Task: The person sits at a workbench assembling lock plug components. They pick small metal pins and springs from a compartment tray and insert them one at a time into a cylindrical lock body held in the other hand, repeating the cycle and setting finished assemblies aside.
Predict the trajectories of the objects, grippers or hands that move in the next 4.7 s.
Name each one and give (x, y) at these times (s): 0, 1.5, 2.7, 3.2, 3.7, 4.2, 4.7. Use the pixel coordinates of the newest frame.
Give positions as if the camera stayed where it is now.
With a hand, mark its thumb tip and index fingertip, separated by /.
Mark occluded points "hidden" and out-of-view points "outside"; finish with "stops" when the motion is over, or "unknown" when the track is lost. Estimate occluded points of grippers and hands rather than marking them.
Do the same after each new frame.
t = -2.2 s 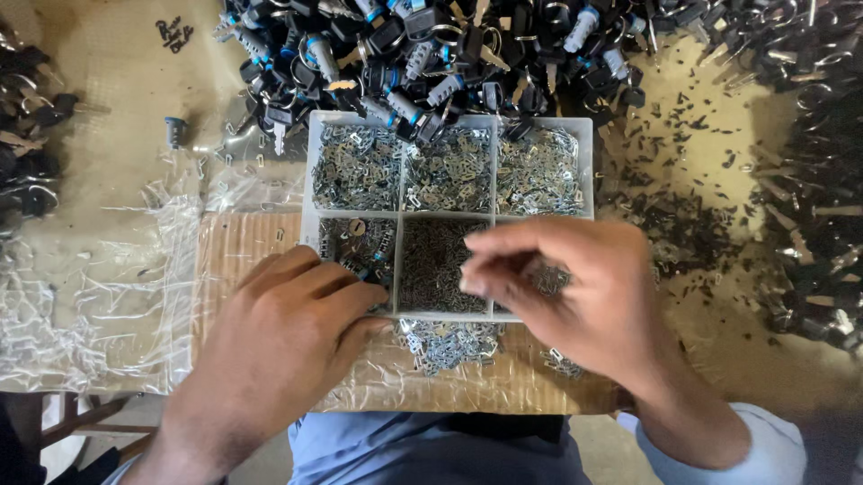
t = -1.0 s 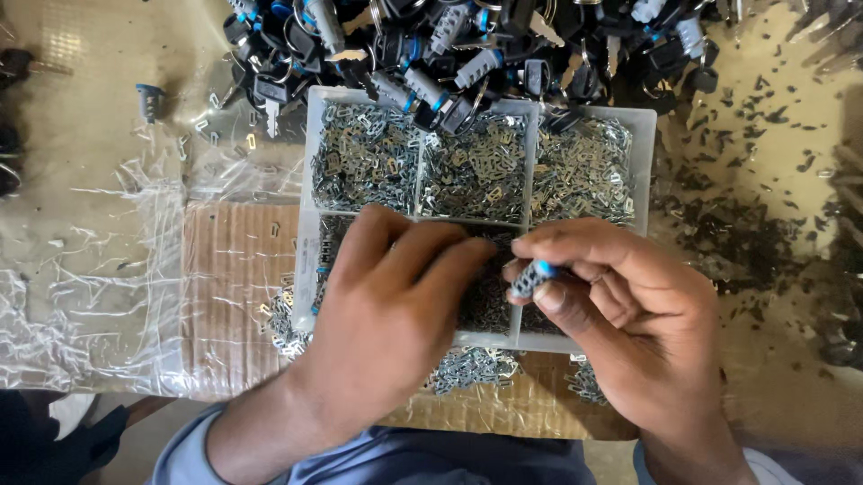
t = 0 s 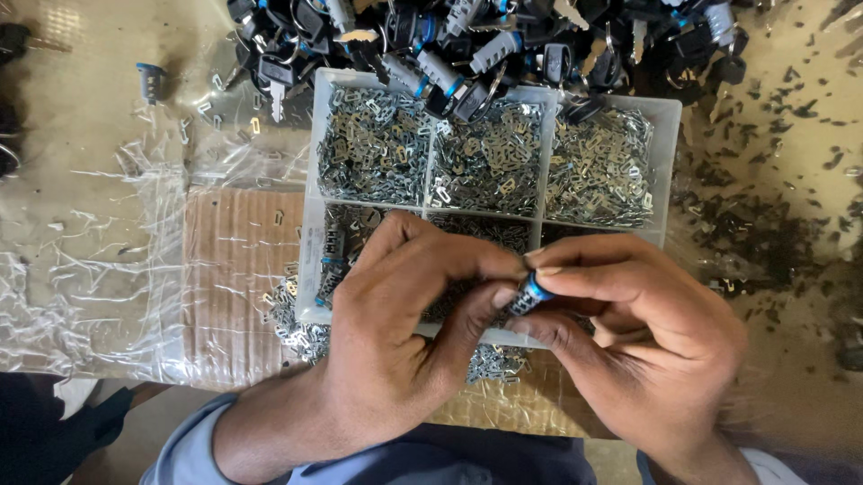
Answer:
grey lock plug with blue ring: (529, 295) (537, 285) (547, 281) (542, 281) (531, 285) (538, 276) (537, 285)
left hand: (510, 289)/(504, 273) (499, 288)/(502, 266) (523, 298)/(512, 280) (515, 299)/(503, 285) (518, 305)/(499, 283) (506, 293)/(501, 275) (509, 298)/(504, 284)
right hand: (537, 308)/(550, 270) (543, 302)/(562, 258) (553, 300)/(571, 255) (550, 295)/(561, 257) (540, 297)/(552, 263) (546, 292)/(565, 244) (544, 298)/(559, 260)

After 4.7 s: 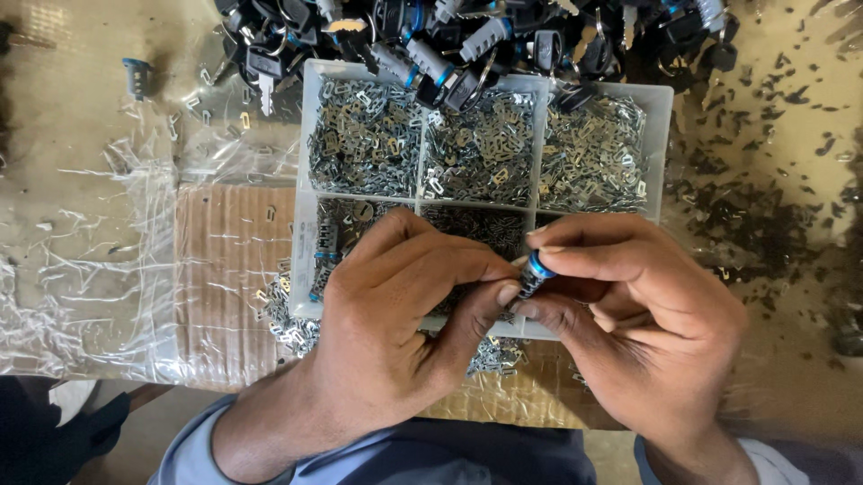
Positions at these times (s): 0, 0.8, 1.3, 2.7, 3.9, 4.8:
grey lock plug with blue ring: (533, 276) (525, 280) (554, 248) (549, 255) (548, 272) (613, 371)
left hand: (505, 290)/(499, 275) (493, 295)/(487, 280) (519, 273)/(501, 261) (516, 272)/(497, 265) (515, 290)/(499, 264) (475, 307)/(486, 288)
right hand: (541, 289)/(555, 251) (538, 297)/(551, 264) (550, 271)/(574, 218) (550, 280)/(575, 230) (557, 287)/(571, 249) (592, 380)/(626, 329)

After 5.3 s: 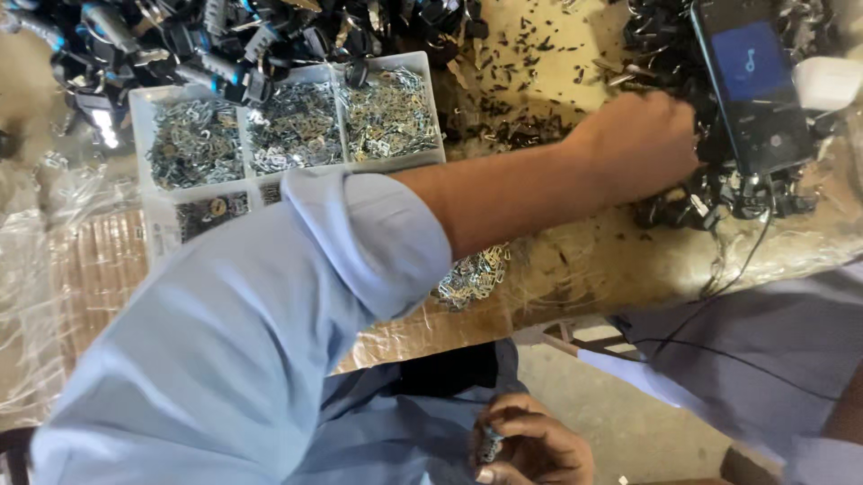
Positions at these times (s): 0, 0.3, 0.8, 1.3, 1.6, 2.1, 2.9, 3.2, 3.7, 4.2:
grey lock plug with blue ring: (489, 443) (482, 391) (581, 352) (572, 298) (584, 342) (474, 437) hidden hidden (457, 425) (463, 419)
pair of black-headed keys on a ring: hidden hidden (371, 410) (505, 287) stops
left hand: (647, 153)/(658, 141) (606, 158)/(601, 154) (398, 408)/(399, 386) (411, 382)/(415, 359) (359, 410)/(367, 386) (397, 398)/(407, 350) (411, 448)/(393, 437) (428, 463)/(403, 451) (379, 394)/(378, 353) (436, 412)/(430, 397)
right hand: (484, 470)/(500, 426) (481, 418)/(491, 380) (571, 387)/(597, 339) (557, 333)/(589, 298) (569, 370)/(601, 322) (474, 458)/(480, 406) (445, 460)/(435, 429) (450, 466)/(445, 436) (449, 458)/(461, 402) (455, 447)/(464, 395)

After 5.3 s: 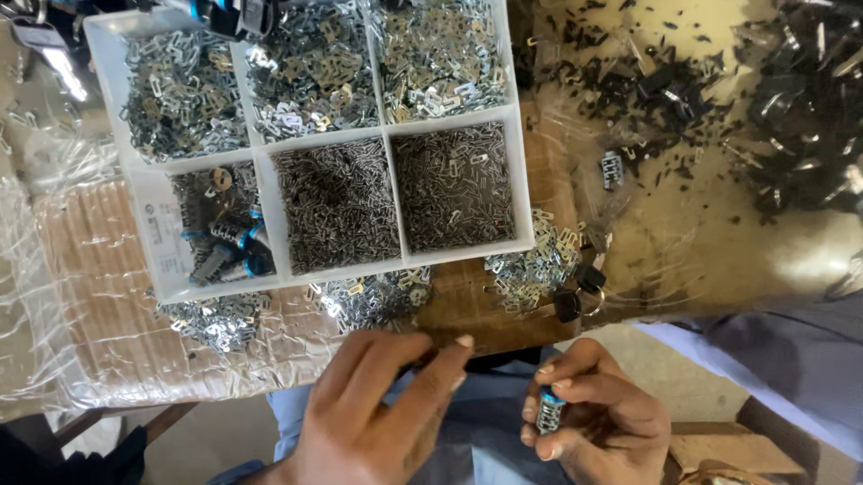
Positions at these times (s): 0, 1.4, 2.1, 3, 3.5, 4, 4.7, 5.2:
grey lock plug with blue ring: (550, 411) (459, 425) (474, 402) (543, 409) (508, 404) (466, 451) (470, 402) (472, 403)
left hand: (487, 365)/(490, 319) (427, 453)/(432, 431) (368, 441)/(370, 399) (482, 387)/(487, 346) (422, 391)/(418, 367) (442, 466)/(438, 429) (376, 368)/(311, 313) (348, 389)/(337, 373)
right hand: (538, 439)/(560, 390) (465, 432)/(461, 402) (468, 431)/(474, 379) (539, 433)/(555, 385) (501, 418)/(519, 373) (466, 468)/(448, 431) (471, 425)/(470, 381) (473, 423)/(475, 378)

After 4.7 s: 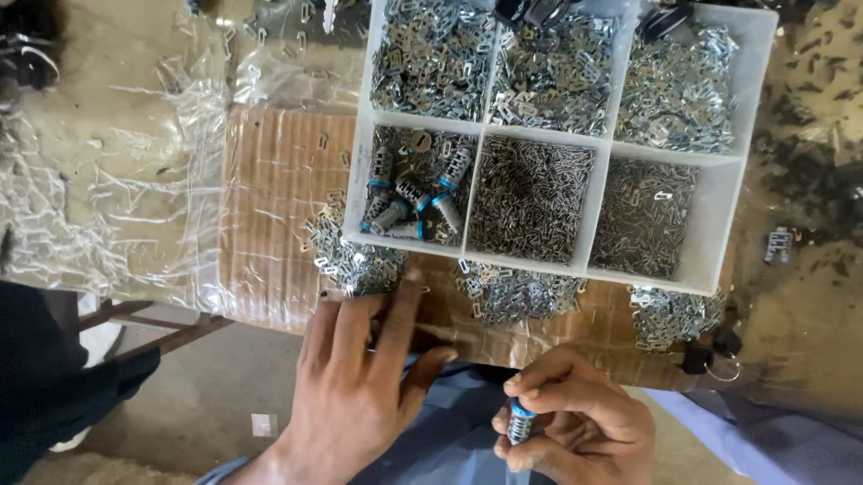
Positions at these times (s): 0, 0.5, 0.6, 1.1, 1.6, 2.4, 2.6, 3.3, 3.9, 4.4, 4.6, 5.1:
grey lock plug with blue ring: (520, 422) (523, 423) (527, 423) (519, 414) (525, 418) (536, 423) (506, 444) (489, 441) (473, 438) (538, 356) (538, 358) (542, 365)
pair of black-headed keys on a ring: (713, 356) (713, 356) (713, 356) (713, 356) (713, 356) hidden hidden hidden hidden (482, 404) (525, 394) (542, 416)
left hand: (436, 358)/(400, 287) (404, 370)/(404, 351) (403, 370)/(394, 360) (510, 423)/(507, 420) (579, 484)/(584, 416) (450, 432)/(460, 399) (442, 425)/(451, 395) (436, 430)/(443, 402) (437, 436)/(449, 412) (469, 417)/(477, 393) (509, 390)/(512, 378) (528, 416)/(530, 397)
right hand: (514, 443)/(528, 402) (516, 442)/(536, 400) (516, 441)/(535, 398) (512, 433)/(533, 398) outside/(579, 463) (549, 435)/(552, 432) (522, 451)/(528, 430) (473, 463)/(480, 457) (476, 447)/(490, 429) (540, 366)/(559, 350) (549, 370)/(560, 353) (549, 376)/(570, 357)

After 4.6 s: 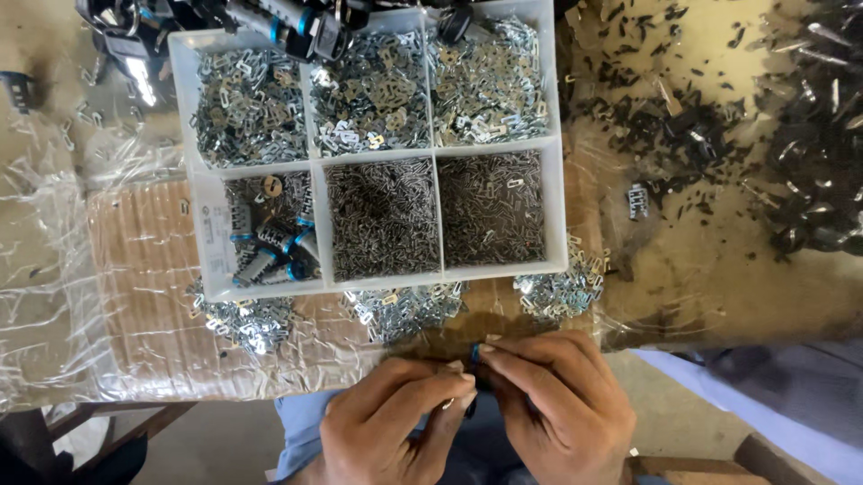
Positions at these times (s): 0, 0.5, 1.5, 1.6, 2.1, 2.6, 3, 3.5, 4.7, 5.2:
grey lock plug with blue ring: (479, 354) (484, 361) (429, 413) (418, 406) (435, 434) (476, 415) (505, 402) (489, 426) outside outside
pair of black-headed keys on a ring: (456, 397) (457, 420) (371, 411) (387, 403) (406, 407) (431, 413) (460, 419) hidden (302, 23) (302, 23)
left hand: (460, 393)/(457, 382) (472, 416)/(467, 398) (403, 393)/(394, 392) (407, 392)/(398, 390) (418, 380)/(412, 361) (439, 402)/(435, 375) (500, 411)/(482, 374) (457, 424)/(474, 381) (322, 204)/(299, 170) (289, 233)/(291, 171)
right hand: (495, 363)/(494, 345) (498, 368)/(507, 346) (430, 414)/(447, 383) (426, 410)/(443, 379) (431, 401)/(447, 393) (440, 406)/(464, 402) (524, 410)/(538, 387) (501, 400)/(507, 390) (454, 226)/(446, 176) (451, 221)/(443, 170)

